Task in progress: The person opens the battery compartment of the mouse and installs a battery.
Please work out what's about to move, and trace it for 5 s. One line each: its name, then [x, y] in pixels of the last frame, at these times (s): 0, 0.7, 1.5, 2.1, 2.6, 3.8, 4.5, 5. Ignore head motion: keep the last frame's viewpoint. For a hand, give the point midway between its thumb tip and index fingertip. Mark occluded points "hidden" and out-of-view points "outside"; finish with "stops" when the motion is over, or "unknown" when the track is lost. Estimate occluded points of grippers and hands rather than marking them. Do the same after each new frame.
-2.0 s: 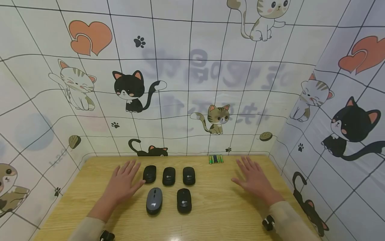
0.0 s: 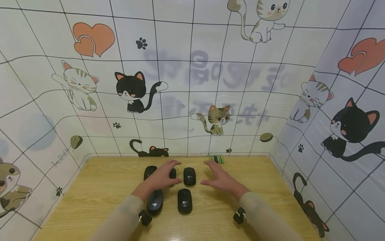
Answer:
black wireless mouse: [189, 176] [189, 176] [189, 176] [190, 175] [193, 176] [192, 185] stops
left hand: [184, 172] [190, 174] [192, 178] [194, 177] [195, 176] [193, 185] [194, 189] [193, 185]
right hand: [205, 171] [195, 174] [191, 178] [192, 177] [195, 177] [195, 185] [195, 189] [195, 189]

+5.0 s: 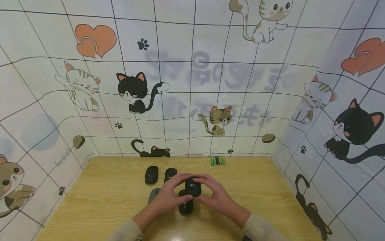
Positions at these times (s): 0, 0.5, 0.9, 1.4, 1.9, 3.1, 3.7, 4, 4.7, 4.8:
black wireless mouse: [193, 187] [193, 186] [193, 184] [194, 183] [193, 186] [194, 193] stops
black battery cover: hidden hidden hidden hidden hidden [195, 184] [195, 185] [196, 182] [199, 174] [199, 173]
right hand: [197, 189] [197, 186] [196, 184] [197, 183] [197, 182] [196, 186] [196, 187] [197, 184] [201, 175] [202, 174]

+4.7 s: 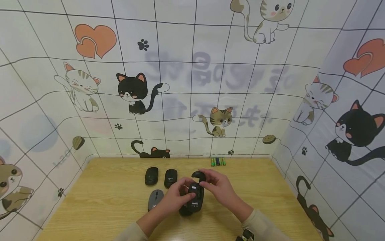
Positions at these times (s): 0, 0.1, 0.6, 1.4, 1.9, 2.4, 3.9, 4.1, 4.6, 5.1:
black battery cover: [199, 175] [200, 174] [207, 173] [225, 171] [225, 171] [226, 171] [223, 173] stops
right hand: [202, 177] [203, 175] [210, 174] [228, 172] [228, 172] [228, 171] [228, 174] [228, 171] [227, 162] [226, 161]

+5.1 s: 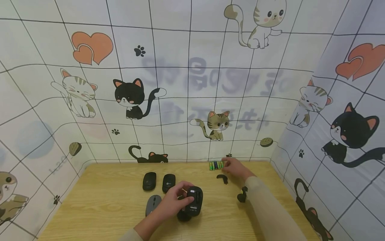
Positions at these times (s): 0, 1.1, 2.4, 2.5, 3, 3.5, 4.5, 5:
green battery: [223, 164] [225, 165] [211, 171] [209, 172] [203, 179] [198, 184] [197, 191] [197, 191]
right hand: [224, 165] [228, 165] [214, 172] [212, 173] [206, 177] [202, 181] [200, 187] [199, 188]

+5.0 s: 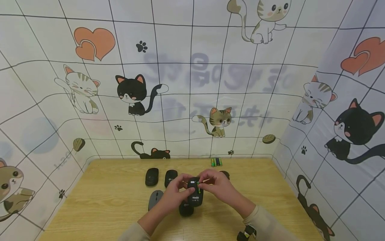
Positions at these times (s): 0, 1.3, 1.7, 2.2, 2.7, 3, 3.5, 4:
black wireless mouse: [195, 192] [197, 192] [196, 192] [196, 191] [196, 189] [198, 188] [201, 185] [206, 182]
green battery: [199, 187] [200, 187] [200, 188] [199, 185] [199, 183] [201, 182] [205, 180] [209, 177]
left hand: [197, 184] [199, 185] [198, 184] [197, 182] [197, 180] [199, 180] [203, 184] [208, 182]

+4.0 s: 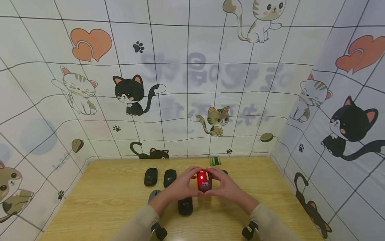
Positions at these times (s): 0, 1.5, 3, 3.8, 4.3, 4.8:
black wireless mouse: [205, 181] [211, 175] stops
green battery: [208, 176] [214, 172] stops
left hand: [207, 181] [215, 177] [211, 174] [200, 182] [191, 196] [187, 202]
right hand: [207, 181] [214, 177] [216, 176] [205, 189] [197, 198] [191, 202]

